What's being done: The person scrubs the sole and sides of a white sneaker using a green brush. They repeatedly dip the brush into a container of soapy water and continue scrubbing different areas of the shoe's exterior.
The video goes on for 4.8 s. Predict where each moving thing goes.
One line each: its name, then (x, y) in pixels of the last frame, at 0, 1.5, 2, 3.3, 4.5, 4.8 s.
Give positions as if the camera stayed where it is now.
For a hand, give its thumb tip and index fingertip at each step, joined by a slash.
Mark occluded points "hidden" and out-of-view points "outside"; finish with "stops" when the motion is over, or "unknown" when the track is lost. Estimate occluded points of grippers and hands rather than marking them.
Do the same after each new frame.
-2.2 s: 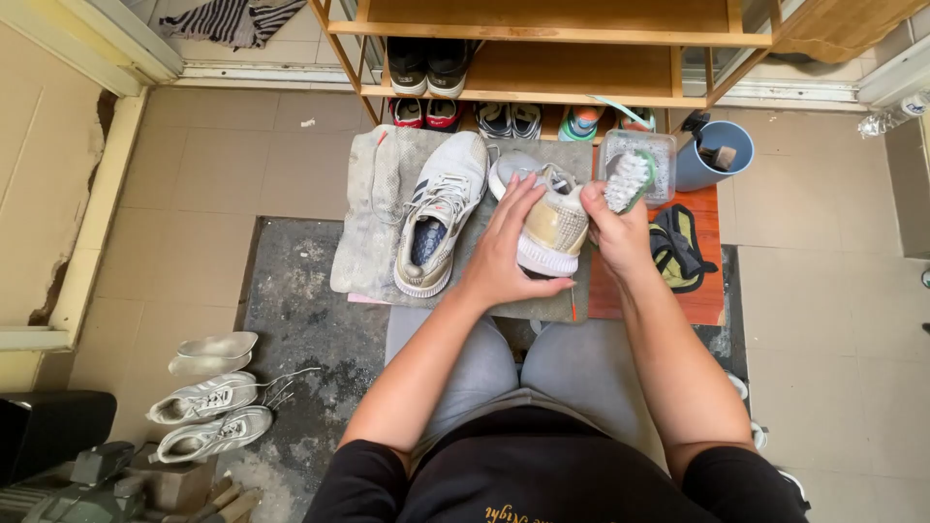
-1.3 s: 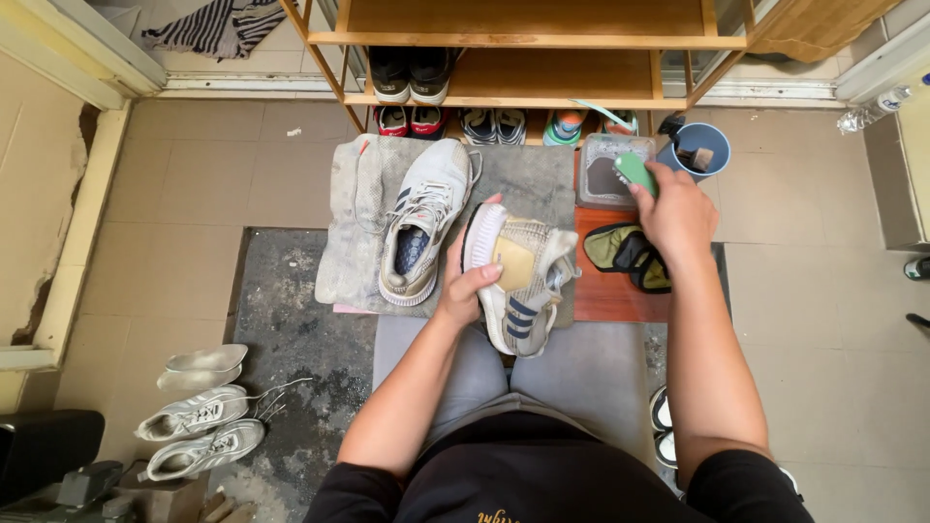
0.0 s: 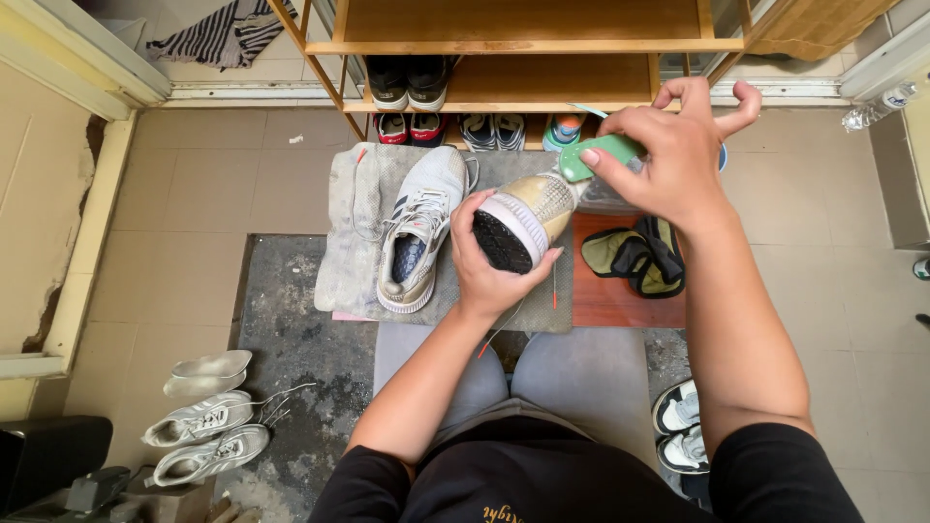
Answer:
white sneaker with beige heel: (526, 221) (522, 226) (517, 232) (512, 238) (506, 249) (503, 244)
green scrub brush: (607, 153) (557, 205) (552, 205) (556, 218) (559, 214) (550, 230)
left hand: (555, 248)/(482, 198) (554, 247)/(487, 205) (550, 250)/(484, 207) (537, 262)/(475, 211) (531, 272)/(467, 223) (526, 272)/(469, 206)
right hand: (584, 147)/(605, 138) (569, 225)/(565, 191) (562, 223)/(560, 188) (562, 235)/(561, 200) (565, 228)/(566, 192) (558, 247)/(552, 214)

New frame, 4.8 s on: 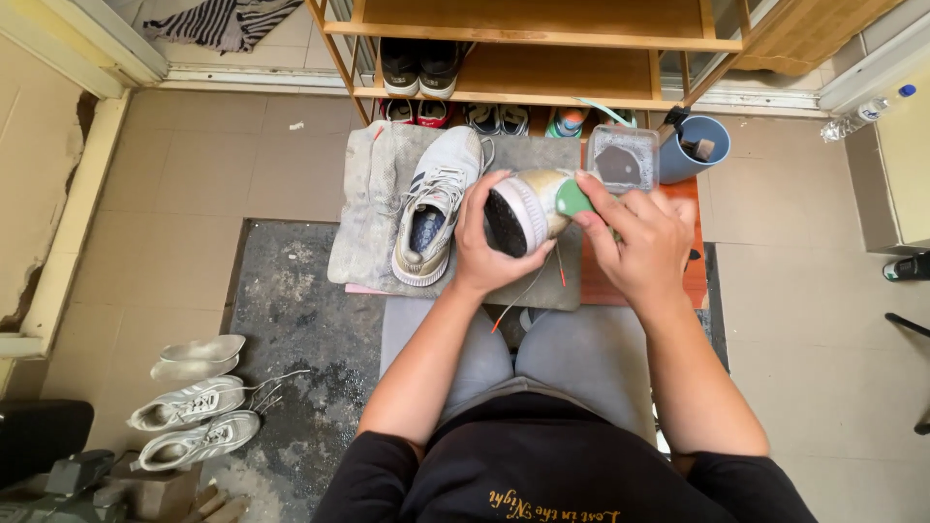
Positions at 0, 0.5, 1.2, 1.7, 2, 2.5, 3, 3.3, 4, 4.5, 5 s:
white sneaker with beige heel: (529, 212) (522, 204) (535, 232) (542, 217) (538, 204) (542, 192) (545, 190) (546, 192) (548, 196) (557, 244) (550, 242)
green scrub brush: (575, 199) (589, 195) (584, 163) (616, 151) (601, 171) (592, 183) (587, 193) (587, 196) (596, 206) (597, 185) (601, 191)
left hand: (549, 241)/(499, 173) (531, 247)/(510, 155) (529, 256)/(541, 159) (542, 257)/(546, 141) (552, 246)/(543, 128) (558, 243)/(554, 121) (565, 244)/(562, 121) (563, 242)/(552, 124) (558, 251)/(553, 128) (555, 263)/(578, 167) (547, 252)/(569, 170)
right hand: (583, 215)/(578, 184) (557, 221)/(549, 197) (541, 216)/(528, 190) (555, 200)/(551, 167) (552, 196)/(588, 156) (560, 190)/(590, 155) (561, 196)/(593, 160) (562, 207)/(595, 167) (560, 218)/(593, 168) (546, 216)/(587, 153) (550, 218)/(595, 162)

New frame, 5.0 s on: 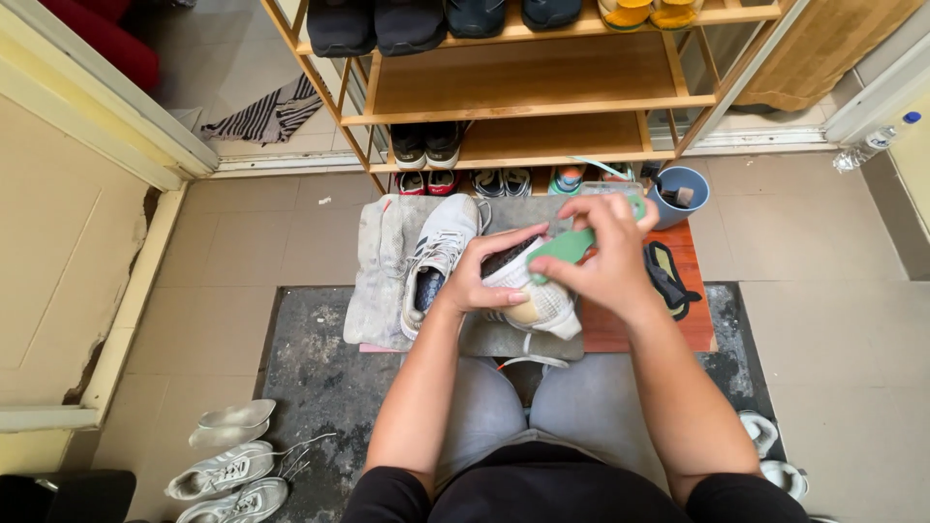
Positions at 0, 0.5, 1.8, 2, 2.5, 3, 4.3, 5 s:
white sneaker with beige heel: (532, 293) (537, 297) (532, 298) (528, 296) (521, 299) (510, 299) (488, 320) (490, 312)
green scrub brush: (573, 244) (580, 249) (546, 270) (572, 253) (558, 256) (551, 249) (538, 283) (542, 270)
left hand: (529, 303)/(543, 228) (530, 313)/(547, 238) (467, 261)/(551, 227) (499, 281)/(546, 231) (474, 311)/(529, 237) (482, 307)/(517, 244) (469, 331)/(495, 254) (469, 317)/(499, 250)
right hand: (528, 272)/(564, 220) (535, 261)/(576, 221) (502, 279)/(555, 262) (531, 264)/(575, 244) (513, 271)/(555, 239) (541, 236)/(557, 233) (513, 290)/(538, 269) (517, 286)/(539, 257)

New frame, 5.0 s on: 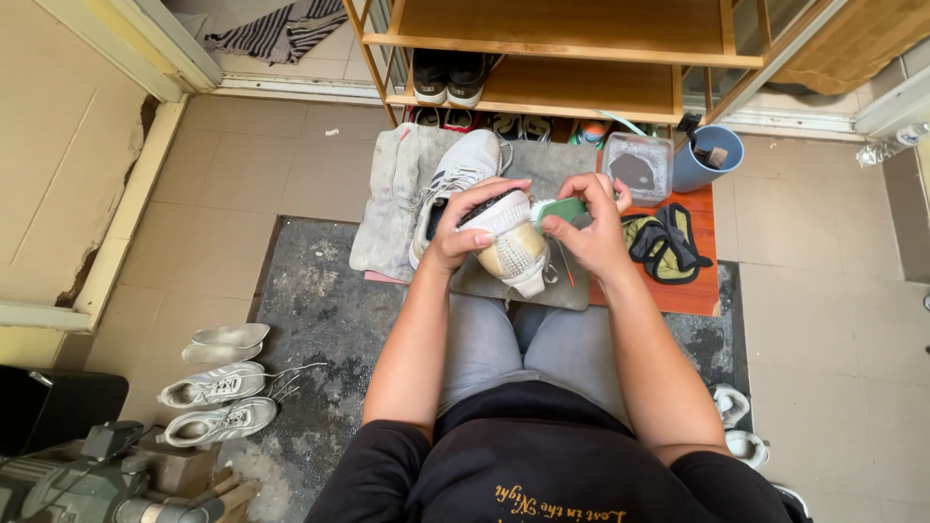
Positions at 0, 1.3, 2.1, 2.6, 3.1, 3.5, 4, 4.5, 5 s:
white sneaker with beige heel: (510, 244) (519, 240) (527, 222) (522, 216) (522, 219) (525, 218) (539, 200) (549, 191) (546, 187)
green scrub brush: (564, 212) (560, 237) (572, 222) (567, 213) (574, 217) (568, 219) (581, 186) (606, 187) (599, 167)
left hand: (489, 246)/(526, 184) (498, 247)/(539, 185) (511, 222)/(526, 156) (505, 217)/(519, 151) (513, 227)/(522, 159) (521, 225)/(527, 160) (544, 186)/(544, 143) (543, 169)/(537, 141) (526, 147)/(527, 131)
right hand: (537, 224)/(562, 199) (541, 253)/(559, 222) (583, 221)/(575, 213) (574, 214)/(567, 202) (564, 225)/(563, 198) (557, 222)/(550, 199) (565, 199)/(562, 172) (602, 195)/(598, 173) (588, 177)/(586, 150)

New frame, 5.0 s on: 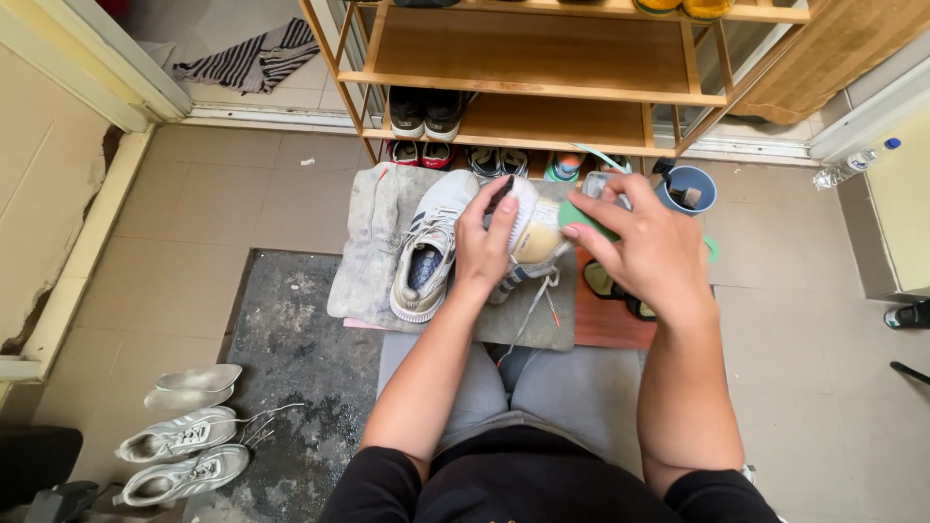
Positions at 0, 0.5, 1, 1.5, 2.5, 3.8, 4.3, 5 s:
green scrub brush: (586, 219) (573, 207) (576, 204) (577, 203) (574, 202) (569, 203) (582, 211) (580, 211)
left hand: (509, 198)/(509, 178) (525, 202)/(518, 180) (507, 192)/(505, 173) (533, 198)/(525, 177) (522, 195)/(519, 176) (509, 197)/(511, 177) (511, 203)/(514, 181) (530, 208)/(529, 184)
right hand: (574, 229)/(571, 202) (565, 220)/(560, 192) (563, 215)/(559, 189) (561, 211)/(559, 182) (557, 207)/(557, 180) (555, 208)/(550, 183) (567, 214)/(564, 190) (560, 217)/(558, 189)

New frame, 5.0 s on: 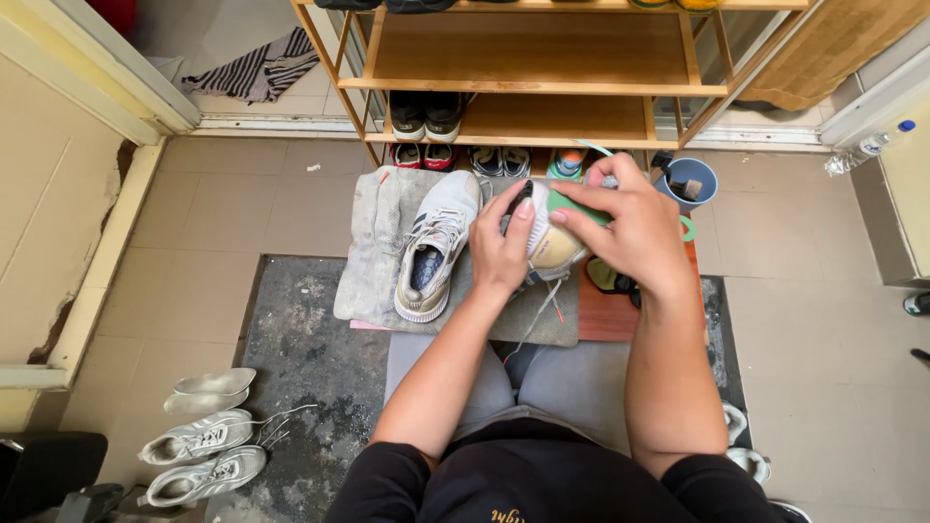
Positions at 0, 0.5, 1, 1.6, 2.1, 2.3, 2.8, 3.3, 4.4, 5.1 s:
white sneaker with beige heel: (546, 235) (529, 232) (540, 235) (530, 232) (541, 232) (543, 234) (509, 237) (510, 223) (532, 228) (539, 235)
green scrub brush: (577, 209) (586, 218) (577, 208) (591, 216) (583, 204) (580, 209) (618, 208) (593, 220) (569, 239) (590, 217)
left hand: (526, 207)/(527, 183) (496, 200)/(501, 177) (517, 202)/(519, 180) (498, 197)/(504, 176) (518, 197)/(519, 175) (519, 200)/(522, 179) (487, 202)/(514, 176) (498, 215)/(493, 200) (523, 189)/(502, 201) (526, 193)/(514, 198)
right hand: (557, 215)/(554, 188) (570, 227)/(567, 200) (558, 218)/(557, 190) (574, 222)/(573, 195) (565, 211)/(562, 186) (561, 217)/(562, 192) (632, 188)/(606, 175) (607, 218)/(598, 199) (539, 266)/(533, 240) (567, 229)/(574, 197)

